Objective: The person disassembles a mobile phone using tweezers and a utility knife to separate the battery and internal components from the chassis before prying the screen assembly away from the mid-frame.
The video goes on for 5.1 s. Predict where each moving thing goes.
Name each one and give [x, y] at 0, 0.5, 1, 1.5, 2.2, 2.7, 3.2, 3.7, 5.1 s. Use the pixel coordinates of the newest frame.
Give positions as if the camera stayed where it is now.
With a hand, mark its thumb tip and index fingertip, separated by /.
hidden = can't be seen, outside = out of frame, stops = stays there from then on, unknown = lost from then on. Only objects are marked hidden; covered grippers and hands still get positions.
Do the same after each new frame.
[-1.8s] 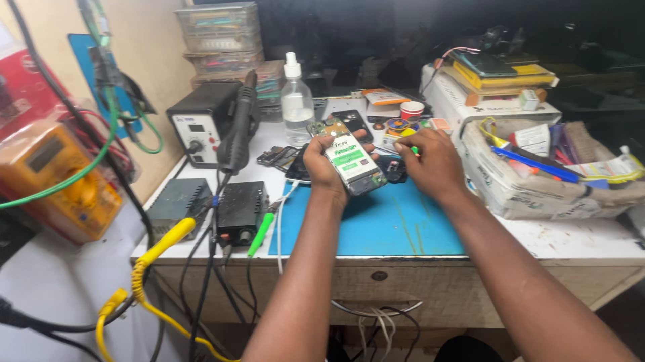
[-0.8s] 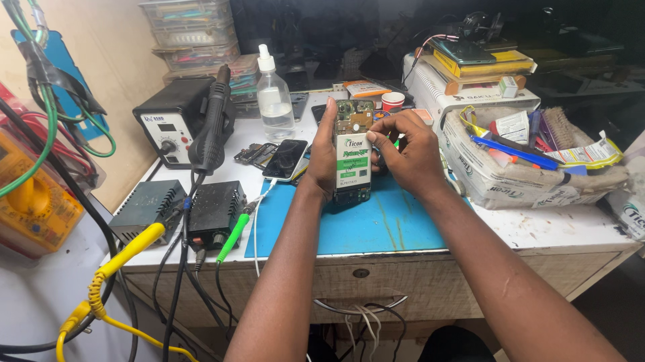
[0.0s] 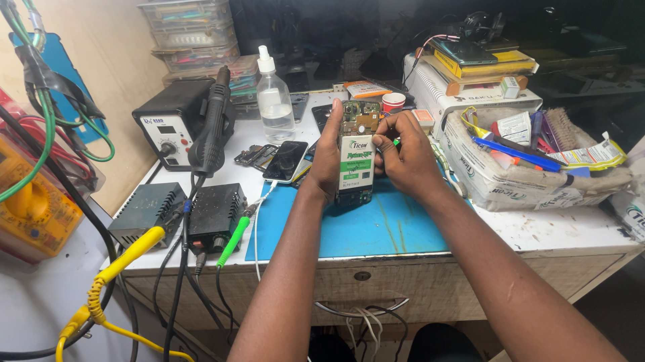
opened black smartphone: [357, 153] [334, 151] [316, 151] [316, 151] [316, 150] [321, 150] [319, 152] [321, 153] [333, 158]
white and green phone battery: [357, 162] [336, 154] [318, 153] [318, 152] [318, 151] [323, 151] [320, 152] [323, 154] [333, 136]
metal tweezers: hidden hidden hidden [412, 144] [408, 134] [404, 125] [386, 135] [380, 142] [389, 155]
left hand: [335, 102]/[384, 122] [288, 109]/[341, 104] [266, 121]/[314, 115] [266, 120]/[314, 117] [263, 119]/[314, 115] [267, 121]/[322, 115] [265, 124]/[316, 123] [271, 125]/[322, 123] [306, 106]/[334, 105]
right hand: [374, 135]/[379, 135] [370, 139]/[375, 135] [406, 127]/[405, 122] [407, 146]/[413, 137] [412, 146]/[420, 143] [419, 106]/[410, 92] [374, 141]/[379, 133] [358, 162]/[361, 153] [366, 152]/[371, 149]

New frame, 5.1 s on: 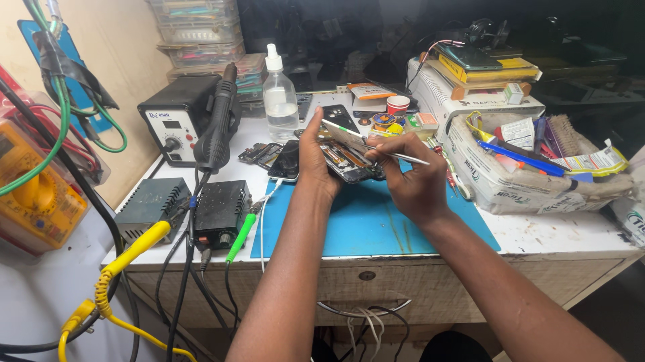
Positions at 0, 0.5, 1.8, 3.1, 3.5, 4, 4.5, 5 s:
opened black smartphone: [341, 158] [342, 157] [309, 149] [315, 151] [330, 152] [342, 154] [348, 151] [355, 150]
white and green phone battery: [344, 136] [352, 139] [364, 139] [364, 161] [364, 161] hidden hidden hidden
metal tweezers: [399, 156] [420, 138] [391, 152] hidden hidden hidden hidden hidden
left hand: [316, 106]/[343, 105] [338, 114]/[352, 117] [250, 133]/[304, 114] [260, 125]/[317, 115] [279, 111]/[342, 111] [304, 109]/[359, 115] [318, 106]/[361, 117] [331, 108]/[370, 121]
right hand: [376, 153]/[380, 150] [398, 136]/[411, 129] [387, 154]/[379, 138] [421, 160]/[426, 121] [422, 161]/[428, 124] [384, 118]/[387, 103] [354, 147]/[349, 111] [356, 142]/[352, 111]

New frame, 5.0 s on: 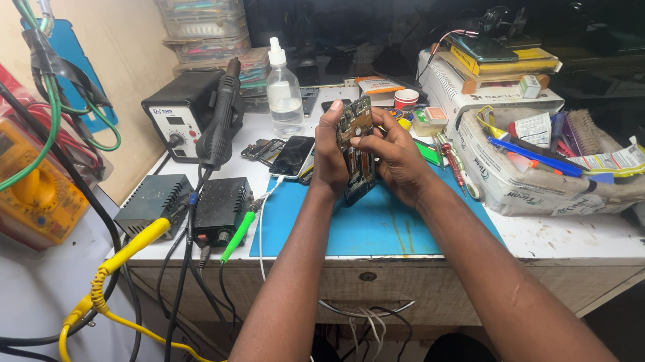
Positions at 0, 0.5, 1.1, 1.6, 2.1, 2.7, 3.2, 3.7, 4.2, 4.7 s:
opened black smartphone: [357, 150] [358, 150] [343, 149] [349, 153] [350, 154] [351, 155] [356, 155] [352, 154] [339, 149] [321, 151]
left hand: [332, 105]/[372, 119] [333, 107]/[373, 121] [298, 101]/[354, 110] [319, 98]/[361, 111] [323, 99]/[368, 115] [324, 98]/[368, 115] [328, 104]/[369, 115] [324, 99]/[367, 115] [289, 104]/[347, 108] [266, 120]/[321, 115]
right hand: [357, 141]/[355, 108] [358, 143]/[356, 112] [357, 131]/[371, 120] [346, 144]/[348, 139] [347, 143]/[349, 135] [348, 142]/[352, 137] [353, 140]/[357, 136] [348, 139]/[349, 134] [350, 140]/[359, 135] [385, 131]/[388, 127]

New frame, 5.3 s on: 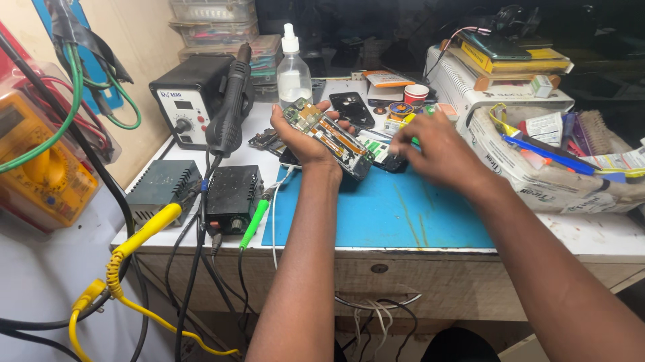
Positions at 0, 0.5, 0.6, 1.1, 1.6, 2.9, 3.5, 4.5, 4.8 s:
opened black smartphone: [330, 138] [341, 141] [351, 151] [362, 150] [345, 146] [343, 136] [341, 118] [353, 116] [350, 114]
green utility knife: [415, 142] [415, 142] [415, 142] [415, 142] [415, 142] [415, 142] [415, 142] [418, 142] [426, 124]
left hand: [272, 111]/[327, 101] [290, 104]/[347, 102] [309, 101]/[362, 110] [331, 88]/[376, 97] [291, 103]/[351, 110] [293, 98]/[342, 106] [357, 99]/[347, 105] [380, 113]/[332, 98] [379, 114]/[333, 102]
right hand: [394, 151]/[398, 145] [391, 129]/[392, 118] [378, 136]/[377, 114] [365, 145]/[365, 132] [371, 138]/[376, 133] [355, 168]/[351, 150] [403, 126]/[405, 119] [436, 153]/[435, 146] [444, 123]/[445, 119]

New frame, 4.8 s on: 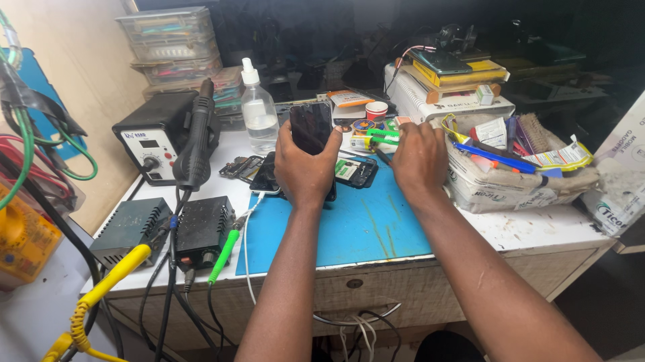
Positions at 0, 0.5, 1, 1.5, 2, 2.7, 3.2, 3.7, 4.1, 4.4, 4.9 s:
opened black smartphone: [311, 134] [313, 134] [325, 135] [310, 133] [325, 133] [346, 135] [350, 136] [351, 136] stops
green utility knife: [386, 136] [394, 119] [394, 111] [422, 111] [427, 105] [426, 100] [423, 101] [421, 102] [419, 103] [421, 102] [428, 99]
left hand: [337, 132]/[294, 123] [339, 132]/[295, 123] [351, 139]/[299, 113] [335, 130]/[269, 106] [349, 136]/[298, 102] [362, 146]/[323, 100] [365, 149]/[328, 99] [366, 148]/[330, 100] stops
right hand: [402, 134]/[403, 130] [402, 123]/[414, 110] [398, 117]/[416, 110] [431, 104]/[439, 106] [426, 96]/[428, 99] [419, 99]/[417, 90] [411, 100]/[406, 97] [411, 103]/[408, 96] [407, 103]/[402, 97] [410, 102]/[405, 97] [420, 96]/[402, 93]

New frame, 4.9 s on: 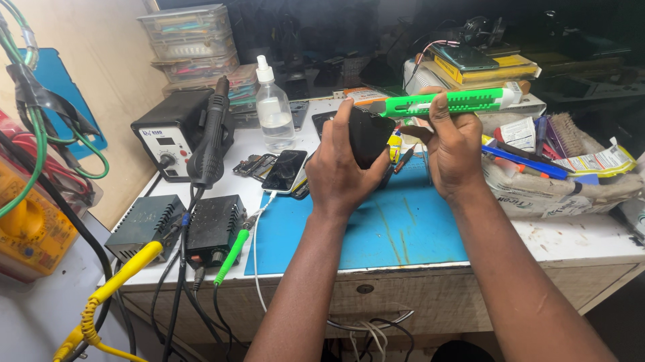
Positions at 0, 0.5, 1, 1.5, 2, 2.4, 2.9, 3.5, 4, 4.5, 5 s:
opened black smartphone: [370, 139] [371, 140] [373, 142] [377, 144] [376, 146] [368, 141] [358, 135] [356, 134] [356, 134] [355, 134] [366, 143]
left hand: [383, 151]/[346, 99] [389, 151]/[351, 99] [390, 149]/[359, 111] [393, 149]/[365, 112] [391, 153]/[367, 115] [394, 147]/[353, 118] [383, 140]/[336, 106] [378, 137]/[334, 107] [379, 136]/[335, 107] [377, 137]/[334, 108] [382, 145]/[355, 115]
right hand: [440, 95]/[421, 91] [446, 94]/[421, 95] [447, 91]/[421, 95] [444, 91]/[419, 97] [440, 91]/[412, 101] [441, 90]/[414, 100] [440, 98]/[419, 94] [439, 97]/[418, 95] [436, 100]/[419, 94] [436, 99]/[418, 96] [451, 92]/[424, 98]

